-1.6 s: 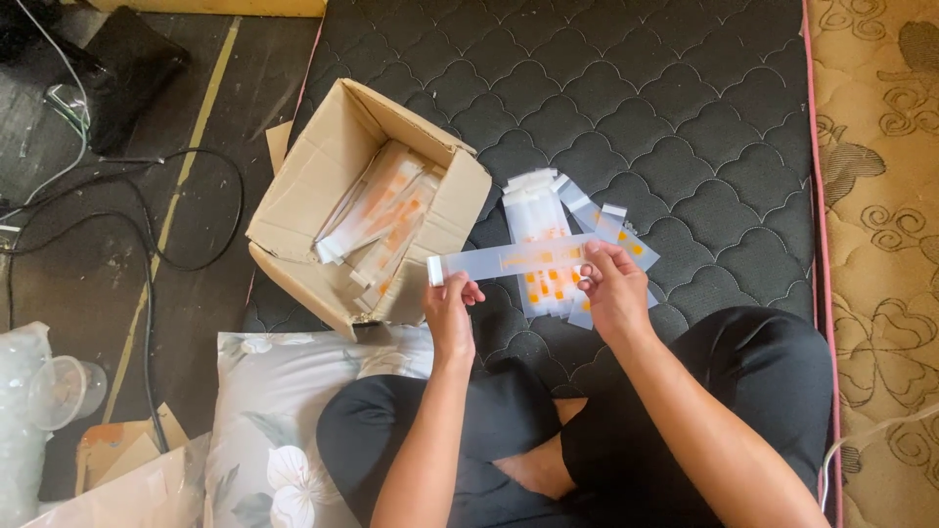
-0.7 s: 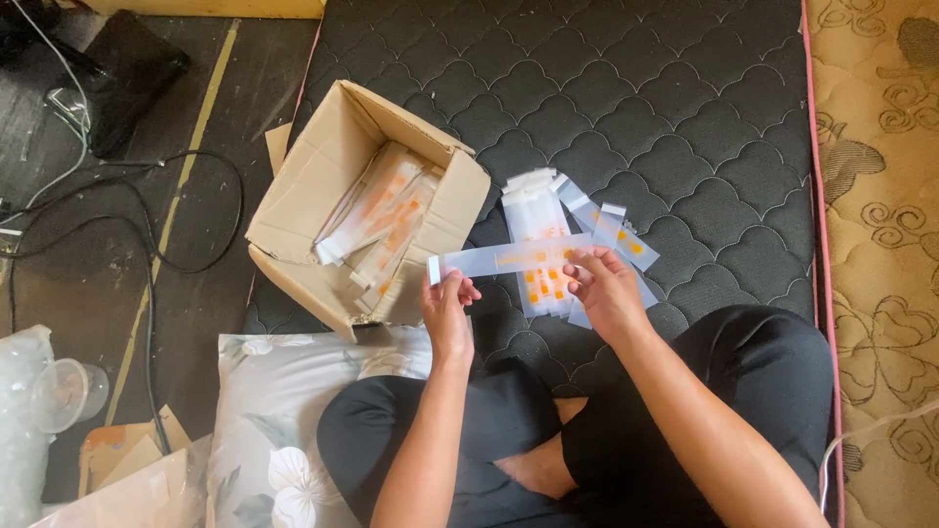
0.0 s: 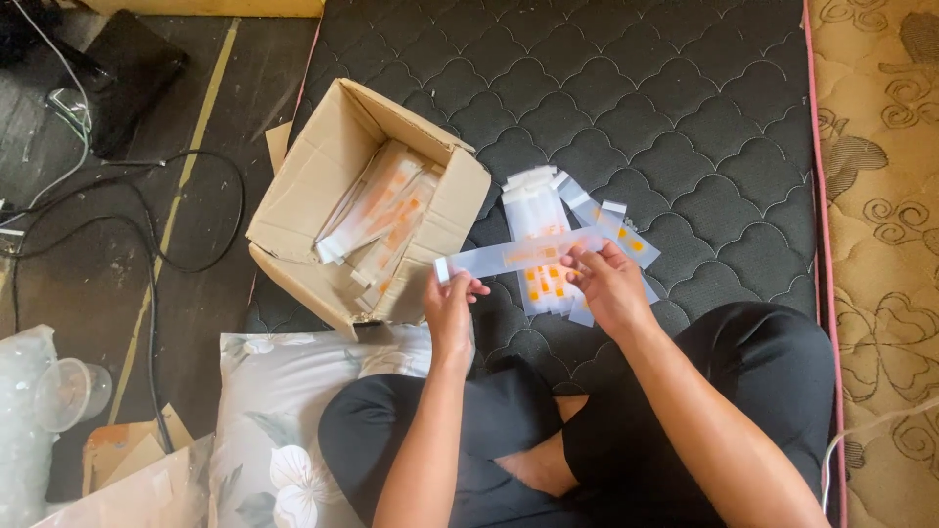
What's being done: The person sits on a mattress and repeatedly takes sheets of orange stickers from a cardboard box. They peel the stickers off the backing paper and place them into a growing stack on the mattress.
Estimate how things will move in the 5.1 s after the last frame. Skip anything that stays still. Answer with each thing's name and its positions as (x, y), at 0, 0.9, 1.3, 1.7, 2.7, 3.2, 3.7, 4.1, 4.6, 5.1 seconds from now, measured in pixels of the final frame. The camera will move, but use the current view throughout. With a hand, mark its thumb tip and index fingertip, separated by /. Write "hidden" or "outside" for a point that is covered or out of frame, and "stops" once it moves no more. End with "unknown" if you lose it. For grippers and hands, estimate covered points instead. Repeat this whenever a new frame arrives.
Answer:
clear sleeve with orange print: (518, 254) (521, 313) (498, 315) (502, 283) (525, 286) (530, 294) (492, 277) (494, 279) (502, 279) (523, 268)
left hand: (468, 273)/(466, 270) (492, 272)/(492, 280) (470, 259)/(471, 263) (486, 221)/(484, 230) (512, 286)/(512, 290) (514, 263)/(515, 262) (471, 235)/(471, 240) (473, 237)/(473, 238) (479, 245)/(480, 245) (504, 247)/(487, 236)
right hand: (579, 251)/(581, 245) (519, 310)/(517, 301) (520, 372)/(514, 372) (517, 350)/(516, 353) (522, 300)/(517, 294) (546, 254)/(519, 266) (505, 338)/(498, 351) (509, 363)/(501, 368) (522, 346)/(520, 362) (587, 278)/(616, 277)

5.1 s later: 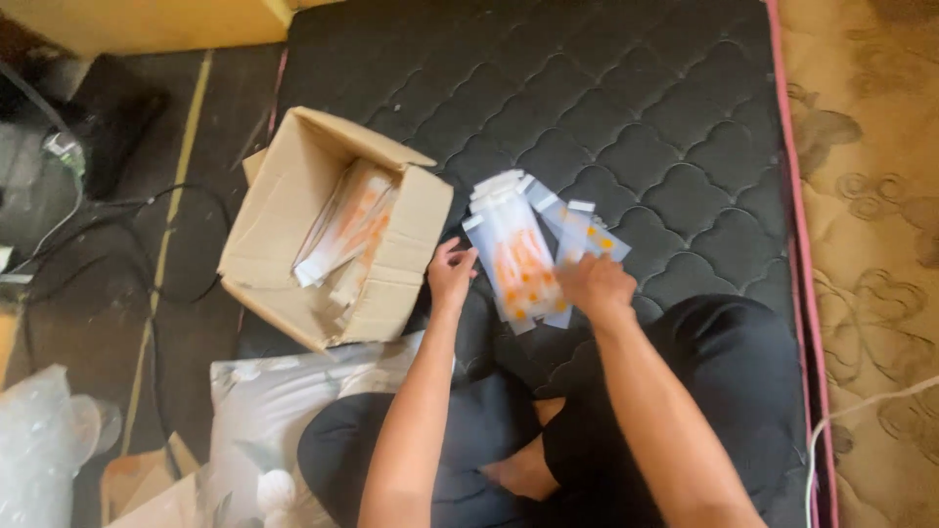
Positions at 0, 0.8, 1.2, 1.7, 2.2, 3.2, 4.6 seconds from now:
bunch of clear sleeves with orange print: (582, 238) (563, 224) (538, 202) (508, 251) (467, 249) (372, 253) (338, 238)
left hand: (474, 251)/(459, 241) (496, 279)/(484, 267) (501, 276)/(493, 262) (508, 280)/(494, 251) (450, 239)/(438, 217) (355, 261)/(358, 257) (413, 283)/(416, 285)
right hand: (559, 274)/(589, 270) (569, 253)/(591, 235) (549, 222)/(556, 213) (526, 269)/(551, 257) (465, 245)/(477, 229) (378, 233)/(383, 237) (527, 270)/(528, 264)

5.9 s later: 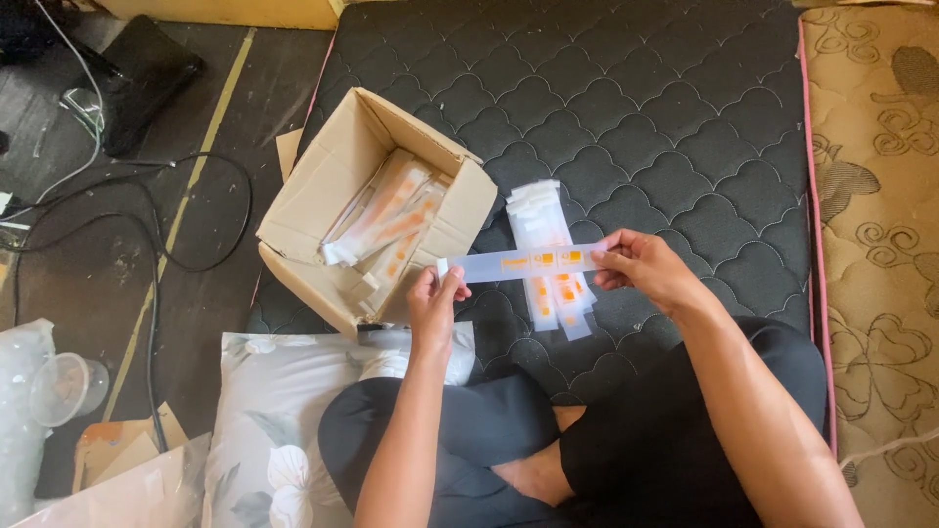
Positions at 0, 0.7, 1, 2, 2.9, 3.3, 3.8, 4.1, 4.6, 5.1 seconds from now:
clear sleeve with orange print: (524, 263) (561, 265) (569, 275) (517, 317) (505, 304) (506, 305) (495, 254) (553, 244) (578, 268) (545, 260)
left hand: (460, 269)/(459, 282) (502, 312)/(501, 307) (545, 317)/(546, 298) (506, 243)/(507, 245) (490, 233)/(492, 233) (490, 235)/(492, 234) (434, 223)/(433, 214) (490, 261)/(488, 257) (498, 279)/(499, 282) (471, 275)/(472, 278)
right hand: (595, 258)/(595, 252) (603, 238)/(605, 229) (574, 259)/(572, 248) (507, 359)/(511, 354) (506, 371)/(501, 362) (506, 371)/(500, 363) (549, 301)/(544, 291) (597, 252)/(580, 245) (562, 268)/(564, 271) (591, 254)/(594, 253)

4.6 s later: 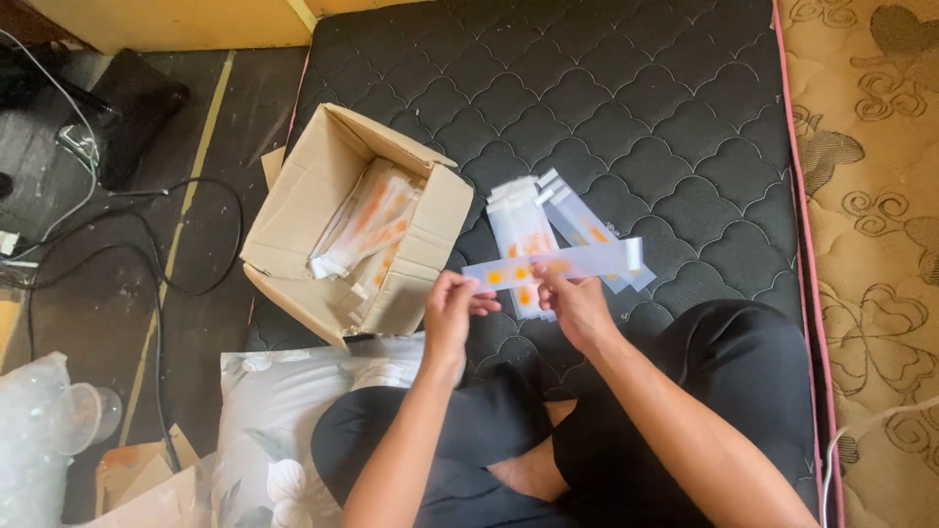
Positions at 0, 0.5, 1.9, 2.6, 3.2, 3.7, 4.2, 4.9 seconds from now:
clear sleeve with orange print: (552, 265) (520, 260) (522, 258) (528, 260) (512, 300) (488, 317) (488, 298) (471, 297)
left hand: (472, 282)/(475, 285) (448, 280)/(450, 283) (444, 277)/(447, 272) (456, 283)/(457, 279) (502, 302)/(502, 304) (457, 273)/(458, 276) (466, 253)/(466, 254) (443, 253)/(447, 252)
right hand: (536, 267)/(539, 269) (565, 250)/(569, 248) (567, 252)/(569, 249) (572, 248)/(574, 243) (508, 304)/(509, 296) (490, 343)/(492, 339) (485, 351)/(482, 342) (485, 359)/(473, 363)

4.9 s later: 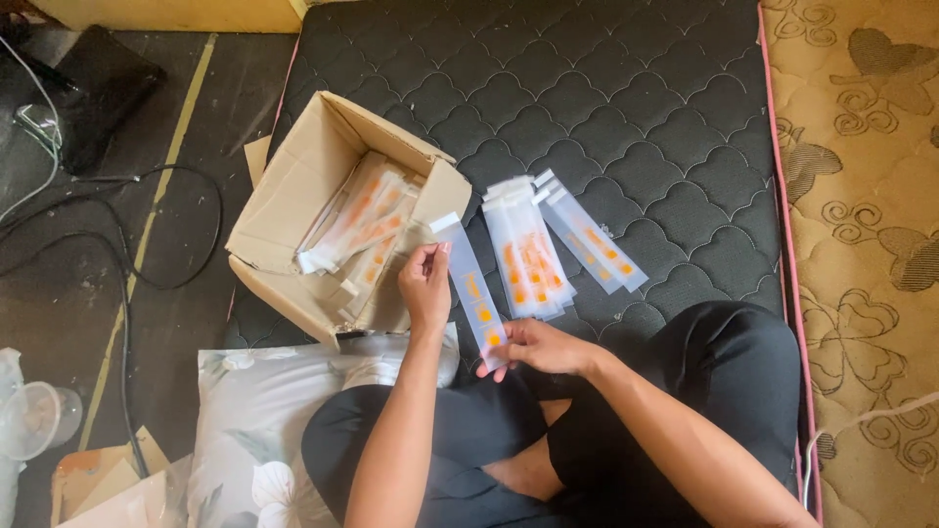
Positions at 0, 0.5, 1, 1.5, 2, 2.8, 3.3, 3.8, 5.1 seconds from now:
clear sleeve with orange print: (472, 293) (472, 293) (478, 267) (535, 276) (510, 301) (477, 314) (476, 314) (476, 313) (528, 249)
left hand: (443, 249)/(447, 247) (442, 250)/(444, 249) (443, 251)/(443, 253) (513, 295)/(500, 308) (497, 272)/(488, 272) (452, 249)/(452, 252) (453, 251)/(453, 254) (446, 250)/(446, 253) (462, 263)/(457, 265)
right hand: (489, 355)/(475, 360) (488, 353)/(472, 359) (520, 300)/(502, 306) (559, 258)/(548, 253) (532, 273)/(505, 272) (507, 352)/(495, 363) (500, 355)/(488, 368) (497, 352)/(490, 363) (574, 240)/(574, 241)

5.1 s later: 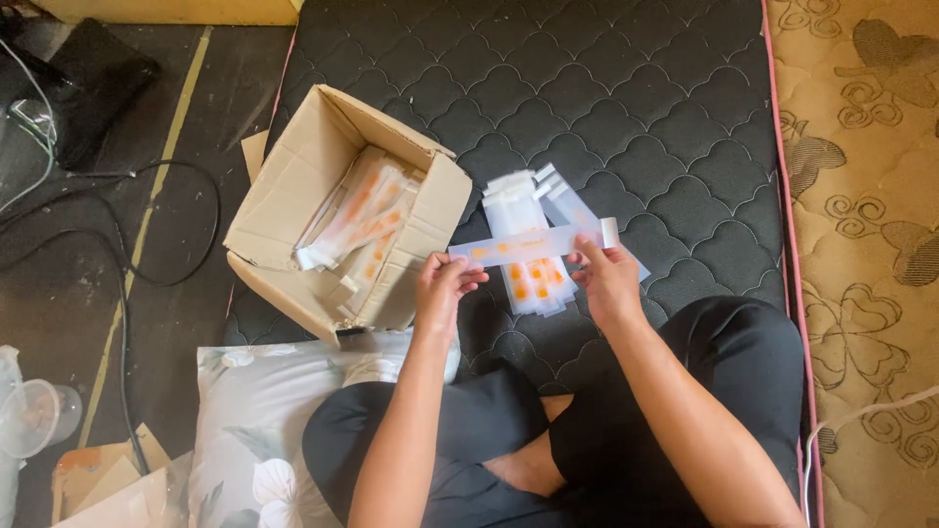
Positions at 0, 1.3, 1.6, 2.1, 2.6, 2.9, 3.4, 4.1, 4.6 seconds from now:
clear sleeve with orange print: (531, 245) (530, 242) (529, 242) (536, 243) (524, 285) (510, 304) (484, 306) (488, 312) (490, 316)
left hand: (465, 259)/(459, 262) (454, 254)/(455, 256) (454, 252)/(454, 254) (466, 265)/(467, 262) (513, 290)/(510, 278) (491, 269)/(488, 267) (460, 256)/(459, 255) (465, 259)/(463, 262) (465, 261)/(466, 260)
right hand: (578, 237)/(578, 237) (581, 234)/(581, 232) (581, 234)/(581, 232) (579, 238)/(579, 233) (523, 289)/(521, 273) (509, 307)/(514, 297) (491, 372)/(502, 368) (499, 382)/(499, 374) (502, 384)/(498, 375)

